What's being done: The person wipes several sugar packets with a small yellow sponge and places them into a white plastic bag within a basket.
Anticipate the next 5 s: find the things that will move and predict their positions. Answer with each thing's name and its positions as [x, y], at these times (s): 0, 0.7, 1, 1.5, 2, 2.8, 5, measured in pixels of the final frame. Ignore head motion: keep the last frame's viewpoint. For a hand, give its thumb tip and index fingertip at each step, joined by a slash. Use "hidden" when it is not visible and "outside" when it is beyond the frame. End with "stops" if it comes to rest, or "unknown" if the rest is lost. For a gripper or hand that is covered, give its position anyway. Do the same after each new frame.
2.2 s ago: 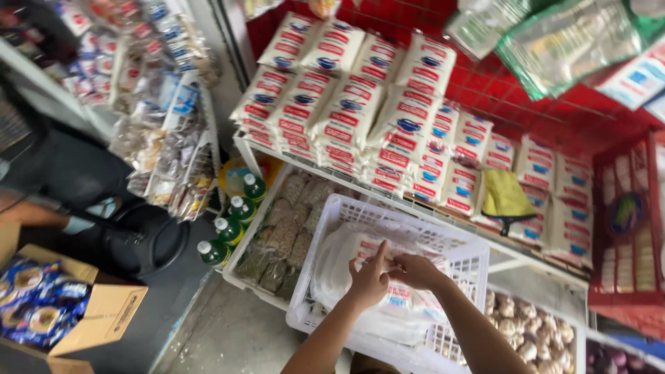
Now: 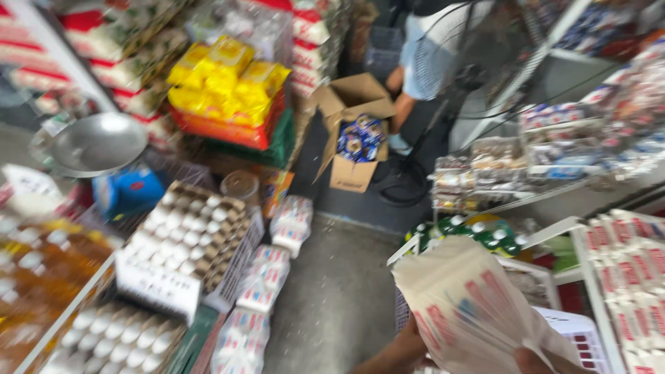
white plastic bag filled with sugar packets: [473, 306] [329, 366] [322, 373] [333, 360] [371, 329] [357, 270] [338, 237]
left hand: [462, 352]/[437, 304] [317, 373]/[316, 365] outside outside [349, 349]/[345, 339] [322, 305]/[324, 300] [301, 314]/[305, 310]
right hand: [525, 348]/[518, 319] [347, 365]/outside [337, 373]/outside [351, 373]/outside [382, 336]/[391, 358] [366, 273]/[363, 284] [338, 252]/[344, 244]

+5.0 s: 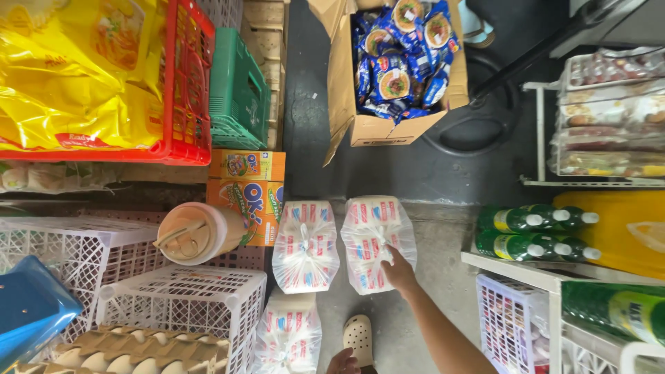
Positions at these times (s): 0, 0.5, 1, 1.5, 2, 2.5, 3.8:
left hand: [344, 365]/[349, 349] [382, 324]/[382, 311] [480, 354]/[487, 342] outside outside outside [632, 339]/[640, 319]
right hand: [381, 262]/[388, 244] [414, 299]/[406, 293] [514, 370]/[501, 359] outside outside outside outside

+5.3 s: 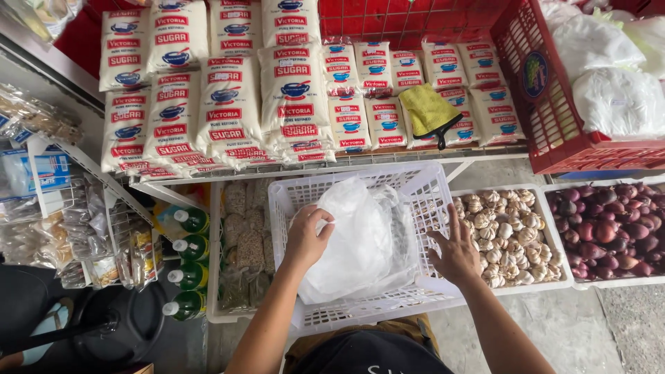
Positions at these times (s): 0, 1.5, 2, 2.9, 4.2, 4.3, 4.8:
empty white plastic bag: [353, 239] [358, 247] [344, 245] [388, 222] [320, 283] [323, 283] [326, 285]
left hand: [333, 226]/[329, 221] [306, 206]/[309, 201] [286, 212]/[297, 201] [304, 231]/[285, 210] [266, 221]/[280, 234] [277, 224]/[291, 239] [319, 237]/[307, 228]
right hand: [433, 253]/[428, 235] [426, 242]/[424, 229] [418, 272]/[419, 236] [496, 188]/[475, 198] [372, 237]/[373, 233] [366, 235]/[366, 226] [355, 245]/[356, 240]

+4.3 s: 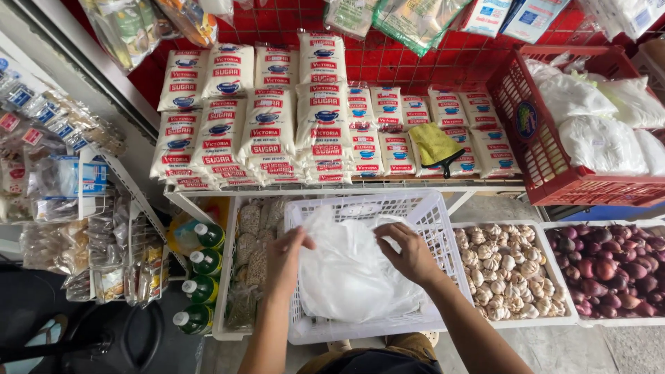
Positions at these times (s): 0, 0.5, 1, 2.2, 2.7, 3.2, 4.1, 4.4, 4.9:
empty white plastic bag: [351, 265] [360, 262] [367, 255] [391, 222] [367, 228] [383, 232] [375, 245] [364, 245] [371, 251]
left hand: [300, 230]/[310, 245] [338, 241]/[325, 236] [307, 236]/[314, 236] [366, 249]/[365, 238] [320, 198]/[293, 177] [305, 260]/[309, 262] [348, 258]/[322, 235] [321, 237]/[281, 215] [290, 243]/[293, 234]
right hand: [379, 243]/[379, 236] [369, 252]/[370, 246] [365, 292]/[364, 267] [362, 252]/[362, 234] [393, 294]/[383, 286] [456, 251]/[446, 240] [447, 231]/[446, 218] [429, 258]/[433, 237] [461, 227]/[459, 228]

